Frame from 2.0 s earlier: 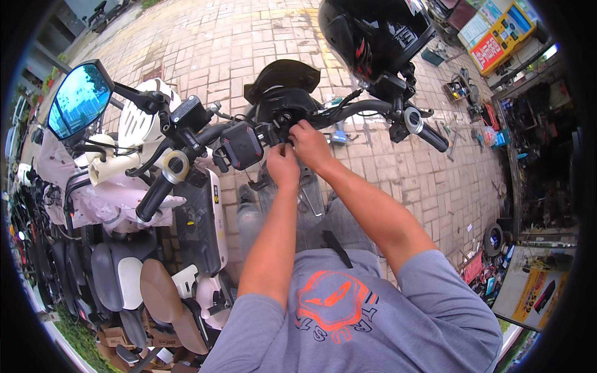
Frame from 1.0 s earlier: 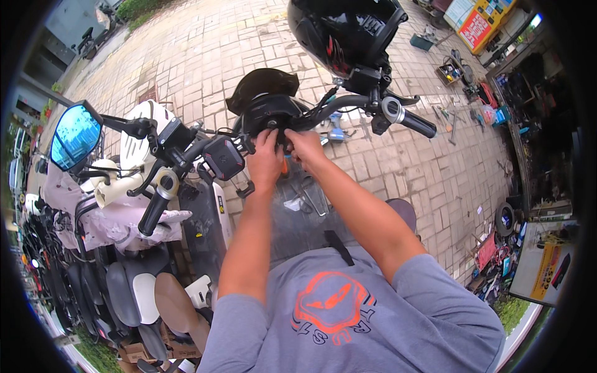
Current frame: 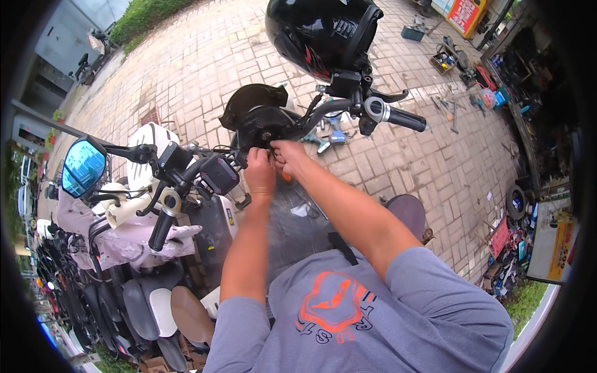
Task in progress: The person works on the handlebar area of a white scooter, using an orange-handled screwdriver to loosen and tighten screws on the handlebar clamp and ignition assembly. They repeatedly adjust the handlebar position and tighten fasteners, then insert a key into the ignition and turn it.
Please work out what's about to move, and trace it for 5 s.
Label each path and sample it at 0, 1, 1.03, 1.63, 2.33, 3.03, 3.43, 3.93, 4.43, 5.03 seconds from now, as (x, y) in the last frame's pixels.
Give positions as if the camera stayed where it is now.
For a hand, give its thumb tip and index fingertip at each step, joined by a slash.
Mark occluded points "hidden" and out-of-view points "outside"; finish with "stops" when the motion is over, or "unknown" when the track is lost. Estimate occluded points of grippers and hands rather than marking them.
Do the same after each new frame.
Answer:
bunch of keys with blue fob: (273, 155) (275, 161) (274, 161) (274, 161) (279, 173) (279, 175) (278, 159) (273, 157) (275, 160) (268, 157)
left hand: (270, 154)/(267, 153) (275, 160)/(273, 150) (275, 160)/(273, 150) (273, 159)/(269, 156) (276, 163)/(272, 156) (271, 155)/(269, 151) (268, 147)/(266, 144) (267, 148)/(264, 145) (264, 149)/(265, 144) (263, 145)/(264, 136)
right hand: (271, 142)/(277, 145) (279, 154)/(283, 162) (279, 154)/(283, 162) (279, 151)/(279, 155) (278, 181)/(283, 171) (284, 178)/(283, 173) (280, 162)/(279, 158) (274, 154)/(276, 152) (282, 156)/(283, 153) (268, 156)/(269, 162)

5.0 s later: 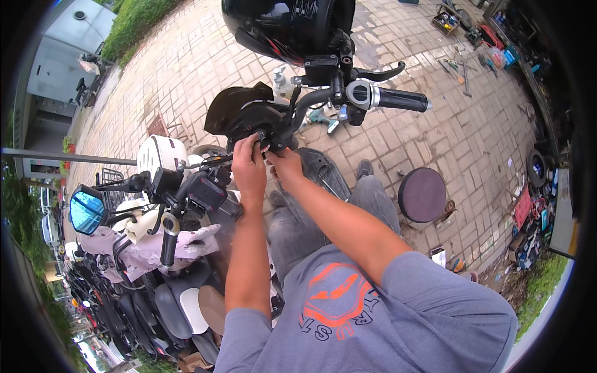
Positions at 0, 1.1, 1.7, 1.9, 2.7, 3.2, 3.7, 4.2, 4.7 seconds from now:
bunch of keys with blue fob: (267, 154) (271, 137) (271, 134) (268, 141) (262, 139) (264, 138) (259, 141) stops
left hand: (256, 145)/(255, 136) (268, 147)/(265, 138) (268, 152)/(267, 148) (268, 151)/(268, 148) (271, 155)/(270, 150) (272, 156)/(272, 152) (277, 153)/(274, 151) (285, 151)/(281, 150) (282, 162)/(277, 155)
right hand: (266, 153)/(269, 158) (273, 136)/(275, 134) (276, 135)/(277, 132) (270, 137)/(272, 135) (264, 137)/(265, 133) (262, 133)/(265, 130) (258, 136)/(262, 132) (261, 143)/(261, 139) (252, 134)/(261, 126)

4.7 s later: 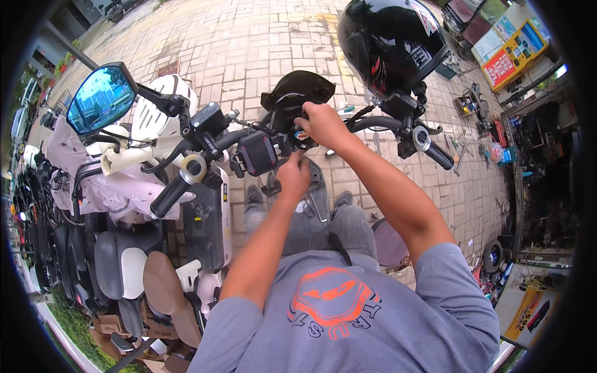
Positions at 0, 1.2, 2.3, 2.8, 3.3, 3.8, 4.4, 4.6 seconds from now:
bunch of keys with blue fob: (300, 133) (310, 161) (317, 154) (315, 154) (307, 162) (305, 165) (293, 164) (292, 164)
left hand: (305, 159)/(300, 152) (302, 156)/(308, 155) (300, 148)/(302, 149) (302, 147)/(303, 149) (298, 150)/(307, 149) (307, 157)/(298, 155) (290, 154)/(291, 156) (292, 154)/(290, 153)
right hand: (298, 122)/(309, 119) (310, 163)/(316, 156) (316, 151)/(314, 146) (314, 147)/(313, 142) (305, 164)/(306, 162) (308, 150)/(305, 152) (299, 149)/(303, 155) (297, 149)/(301, 155)

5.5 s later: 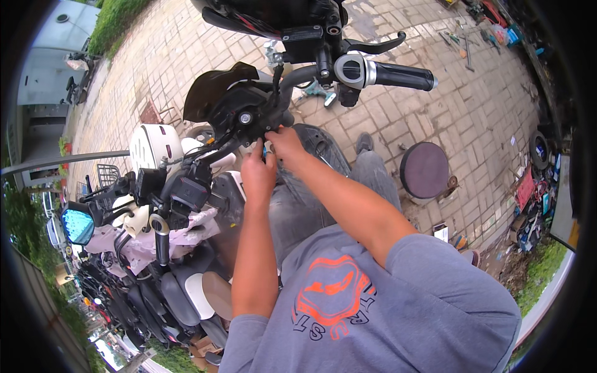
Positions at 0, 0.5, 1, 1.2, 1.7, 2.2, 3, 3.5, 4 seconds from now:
bunch of keys with blue fob: (267, 147) (271, 152) (274, 151) (278, 153) (280, 146) (280, 140) (268, 150) stops
black scooter handlebar: (250, 131) (256, 128) (260, 126) (261, 127) (262, 125) (262, 125) (253, 145) (256, 134) (239, 152)
left hand: (268, 153)/(258, 140) (274, 157)/(269, 150) (264, 134)/(271, 132) (266, 136)/(270, 134) (275, 138)/(276, 140) (276, 149)/(267, 148) (156, 221)/(153, 214) (163, 210)/(160, 205) (175, 217)/(160, 215)
right hand: (267, 134)/(265, 136) (269, 140)/(273, 146) (270, 139)/(271, 145) (279, 144)/(279, 146) (281, 140)/(281, 139) (284, 137)/(285, 133) unknown

